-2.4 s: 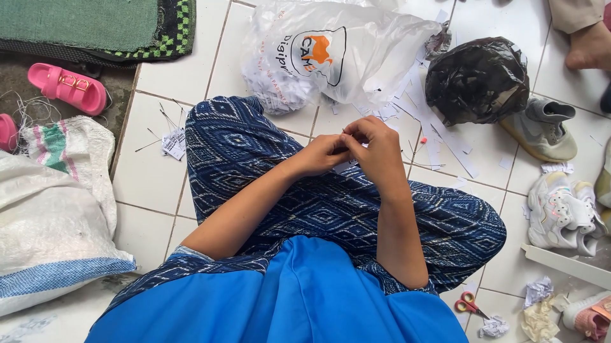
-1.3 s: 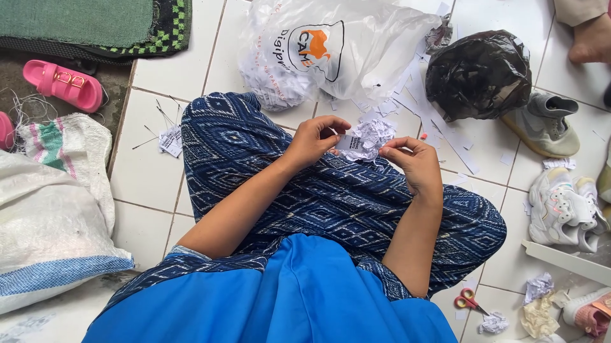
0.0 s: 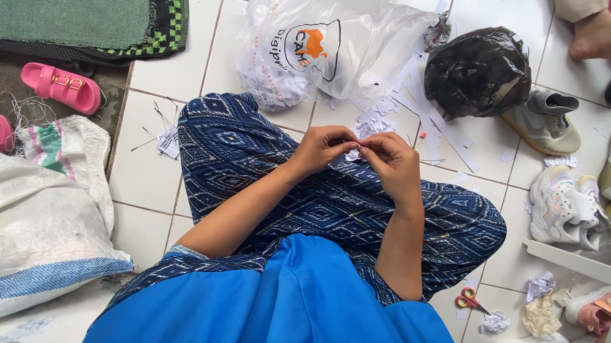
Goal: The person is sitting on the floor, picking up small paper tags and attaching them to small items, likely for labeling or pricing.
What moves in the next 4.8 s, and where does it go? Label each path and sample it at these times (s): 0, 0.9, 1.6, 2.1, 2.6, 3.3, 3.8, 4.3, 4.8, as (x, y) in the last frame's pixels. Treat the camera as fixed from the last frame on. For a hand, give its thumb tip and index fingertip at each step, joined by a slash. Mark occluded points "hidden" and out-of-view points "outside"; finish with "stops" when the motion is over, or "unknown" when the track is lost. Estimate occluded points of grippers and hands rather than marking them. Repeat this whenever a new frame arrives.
right hand: (361, 149)/(361, 142) (369, 140)/(373, 135) (365, 143)/(368, 138) (362, 143)/(369, 136) (365, 145)/(368, 139) (359, 146)/(363, 139) (356, 147)/(360, 140) (353, 146)/(356, 140) (357, 148)/(361, 141)

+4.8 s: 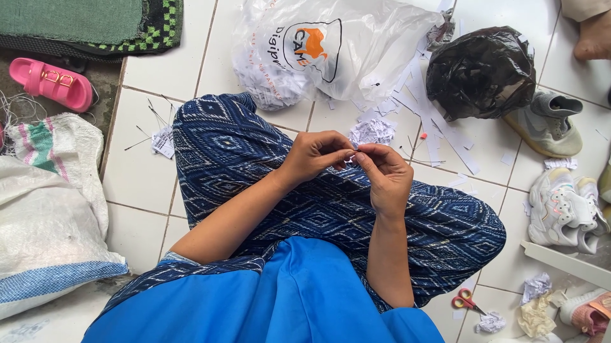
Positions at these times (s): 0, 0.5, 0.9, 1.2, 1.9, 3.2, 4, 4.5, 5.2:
small printed paper tag with string: (348, 159) (348, 161) (349, 163) (348, 164) (352, 162) (348, 164) (183, 111) stops
left hand: (351, 153)/(352, 149) (349, 154)/(351, 152) (352, 155)/(353, 153) (352, 153)/(356, 151) (353, 154)/(353, 154) (353, 154)/(354, 154) (191, 95)/(191, 90) (32, 128)/(36, 129) (309, 115)/(313, 94)
right hand: (357, 154)/(362, 147) (354, 154)/(357, 148) (354, 158)/(359, 150) (364, 153)/(364, 149) (360, 155)/(360, 149) (354, 153)/(355, 149) (307, 132)/(308, 129) (276, 146)/(277, 131) (328, 105)/(329, 101)

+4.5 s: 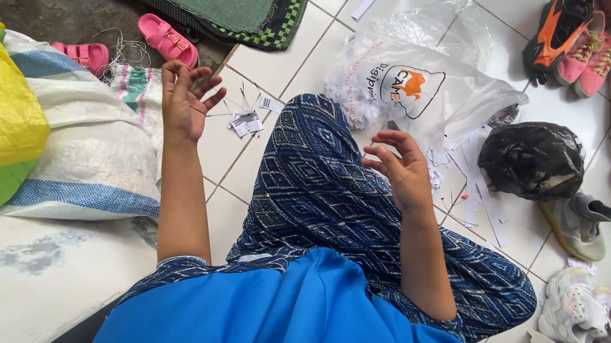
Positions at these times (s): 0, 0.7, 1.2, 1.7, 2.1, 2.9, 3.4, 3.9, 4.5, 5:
white plastic bag with camel logo: (415, 93) (415, 93) (416, 101) (412, 100) (399, 94) (400, 105) (394, 112) (402, 100) stops
small printed paper tag: hidden hidden hidden hidden hidden (407, 122) (433, 143) (471, 171) (495, 174) (447, 164)
left hand: (186, 67)/(186, 69) (416, 132)/(425, 117) (387, 122)/(408, 96) (387, 137)/(415, 86) (387, 129)/(412, 75) (406, 120)/(421, 96) (403, 120)/(401, 119) (397, 45)/(393, 52) (437, 153)/(438, 135) (443, 170)/(444, 169)
right hand: (377, 148)/(379, 137) (397, 137)/(397, 134) (383, 138)/(389, 126) (375, 96)/(374, 89) (364, 82)/(360, 73) (419, 122)/(431, 107) (435, 151)/(440, 140) (487, 175)/(491, 164) (509, 176)/(515, 166) (473, 185)/(479, 179)

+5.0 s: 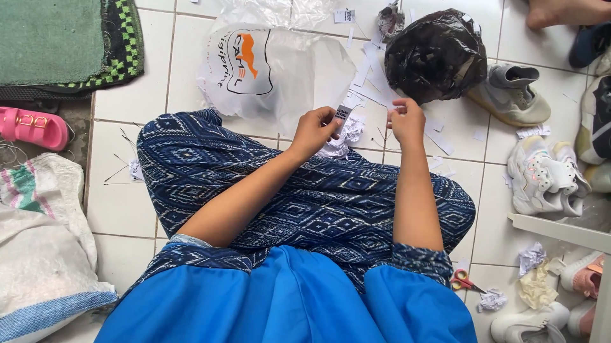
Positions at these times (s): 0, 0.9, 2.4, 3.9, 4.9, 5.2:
small printed paper tag: (342, 115) (341, 115) (339, 125) stops
pin tool with pink head: (391, 120) (390, 113) (357, 114) (365, 125) stops
right hand: (385, 118)/(389, 109) (390, 123)/(396, 122) (347, 130)/(347, 124) stops

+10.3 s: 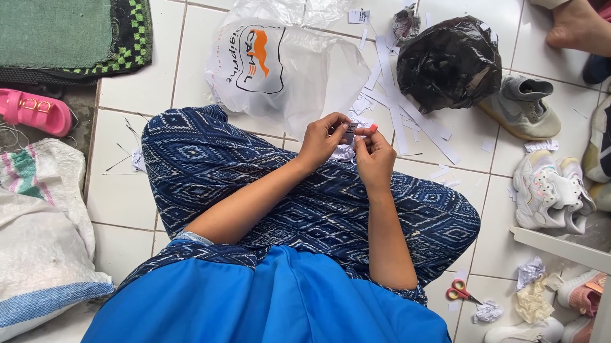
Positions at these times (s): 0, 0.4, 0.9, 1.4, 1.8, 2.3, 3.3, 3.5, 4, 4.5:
pin tool with pink head: (373, 128) (371, 128) (370, 128) (385, 121) (394, 119) (402, 124) stops
left hand: (347, 125)/(352, 122) (348, 126)/(350, 124) (349, 129)/(350, 128) (340, 122)/(342, 119) (344, 123)/(345, 120) (344, 121)/(344, 118) stops
right hand: (359, 139)/(355, 132) (357, 138)/(353, 132) (355, 136)/(353, 132) (369, 133)/(367, 130) (382, 130)/(380, 129) (409, 150)/(416, 152) (406, 148)/(401, 148) (403, 149)/(399, 148) (400, 147)/(398, 148) (389, 146)/(393, 147)

